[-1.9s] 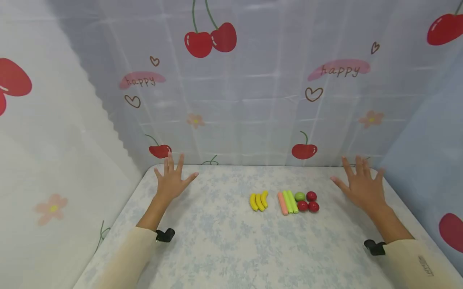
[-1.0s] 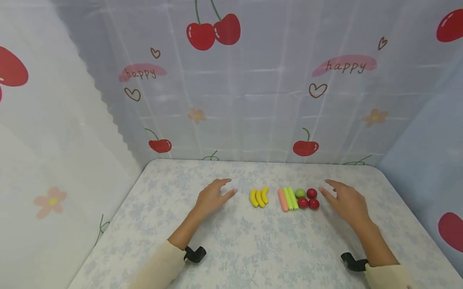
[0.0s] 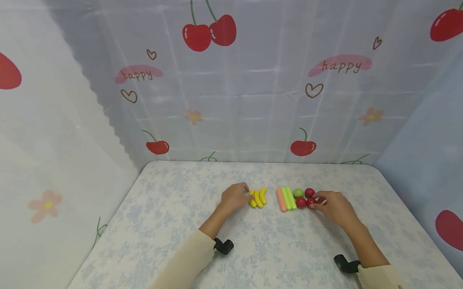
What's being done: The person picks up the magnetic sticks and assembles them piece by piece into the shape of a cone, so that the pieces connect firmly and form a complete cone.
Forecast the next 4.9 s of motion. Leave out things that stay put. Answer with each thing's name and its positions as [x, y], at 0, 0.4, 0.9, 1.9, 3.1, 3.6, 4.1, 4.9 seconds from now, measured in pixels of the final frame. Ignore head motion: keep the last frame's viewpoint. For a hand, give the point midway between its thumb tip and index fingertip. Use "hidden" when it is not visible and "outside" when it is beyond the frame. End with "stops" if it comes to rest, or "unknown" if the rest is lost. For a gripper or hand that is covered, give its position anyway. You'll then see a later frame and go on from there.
yellow curved magnetic stick: [252, 199] [249, 198] [245, 198] [243, 217] [256, 237] [257, 238] [257, 242] [258, 244]
red magnetic ball: [312, 203] [312, 204] [312, 204] [306, 197] [268, 217] [265, 221] [264, 223] [262, 225]
left hand: [253, 195] [249, 197] [249, 196] [249, 213] [262, 231] [263, 232] stops
right hand: [314, 205] [314, 207] [315, 207] [308, 199] [271, 220] [267, 224] [266, 225] [265, 227]

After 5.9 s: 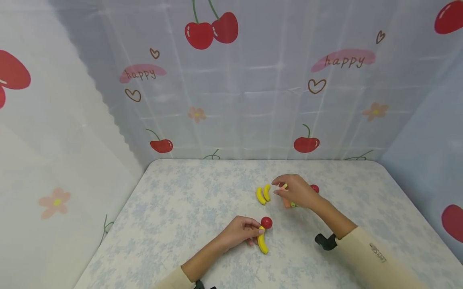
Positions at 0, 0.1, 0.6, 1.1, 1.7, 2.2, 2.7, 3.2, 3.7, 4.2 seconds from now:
yellow curved magnetic stick: [265, 192] [265, 192] [266, 192] [267, 192] [269, 190] [271, 192] [276, 197] [276, 204] [274, 208] [273, 208]
right hand: [275, 190] [274, 190] [268, 190] [269, 194] [272, 192] [275, 195] [279, 201] [278, 208] [276, 211] [276, 211]

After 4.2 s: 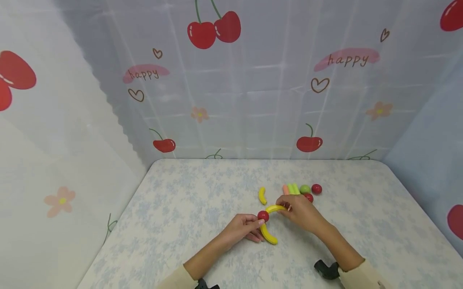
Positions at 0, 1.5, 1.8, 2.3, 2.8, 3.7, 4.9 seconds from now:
yellow curved magnetic stick: [266, 234] [270, 248] [271, 246] [271, 245] stops
yellow curved magnetic stick: [276, 208] [267, 218] [265, 216] [263, 215] [258, 212] stops
red magnetic ball: [263, 216] [258, 235] [257, 233] [258, 233] [252, 229] [253, 232] [254, 233]
left hand: [267, 224] [266, 224] [265, 222] [265, 222] [261, 218] stops
right hand: [279, 211] [269, 218] [270, 216] [284, 203] [303, 192] [310, 200] [306, 194]

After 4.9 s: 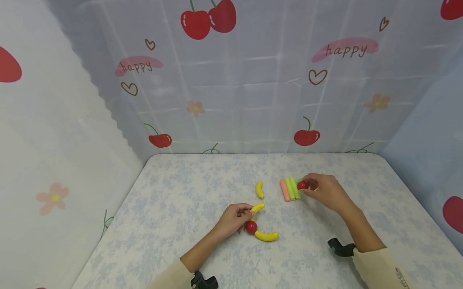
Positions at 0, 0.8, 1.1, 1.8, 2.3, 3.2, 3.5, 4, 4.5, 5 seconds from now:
yellow curved magnetic stick: [255, 210] [255, 209] [255, 209] [255, 209] [255, 210] [252, 217] [252, 217] [248, 218] stops
red magnetic ball: [302, 185] [282, 194] [276, 199] [270, 205] [269, 206] [266, 210] [265, 211] [261, 211] stops
right hand: [304, 188] [284, 196] [278, 202] [272, 208] [272, 208] [269, 210] [271, 210] [273, 210] [276, 209] [272, 195]

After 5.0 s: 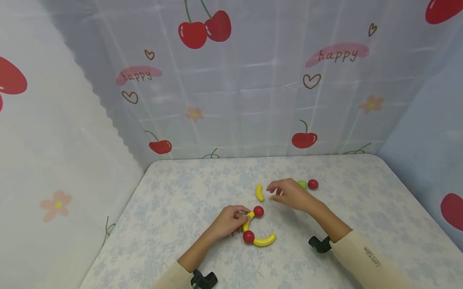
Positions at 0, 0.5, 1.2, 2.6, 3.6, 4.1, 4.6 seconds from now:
yellow curved magnetic stick: [265, 242] [265, 241] [265, 240] [267, 238] [276, 235] stops
yellow curved magnetic stick: [259, 193] [258, 194] [260, 192] [273, 211] stops
red magnetic ball: [248, 237] [249, 237] [249, 236] [249, 235] [261, 240] stops
left hand: [254, 216] [253, 216] [253, 215] [253, 214] [254, 219] [253, 211] [270, 206]
right hand: [271, 197] [261, 194] [260, 195] [272, 213] [268, 211] [281, 213] [279, 234]

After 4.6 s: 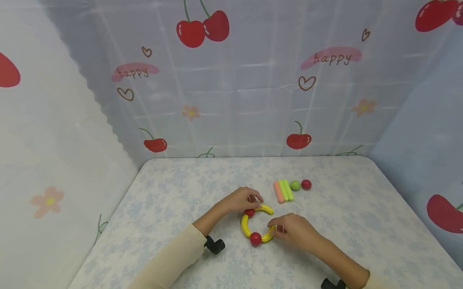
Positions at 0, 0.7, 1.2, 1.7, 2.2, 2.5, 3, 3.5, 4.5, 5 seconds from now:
yellow curved magnetic stick: [269, 234] [276, 229] stops
yellow curved magnetic stick: [245, 226] [253, 241] [256, 246] stops
yellow curved magnetic stick: [265, 208] [250, 211] [246, 217] stops
red magnetic ball: [255, 238] [271, 242] stops
red magnetic ball: [250, 212] [245, 224] [243, 232] stops
red magnetic ball: [306, 185] [306, 185] [306, 185] [306, 185] [306, 185] [306, 185] [305, 185] [308, 187] [297, 179] [278, 193]
left hand: [264, 205] [255, 213] [251, 218] stops
right hand: [273, 232] [272, 231] [273, 230] [275, 216] [293, 182] [302, 177] [304, 184] [306, 188] [296, 180] [277, 196]

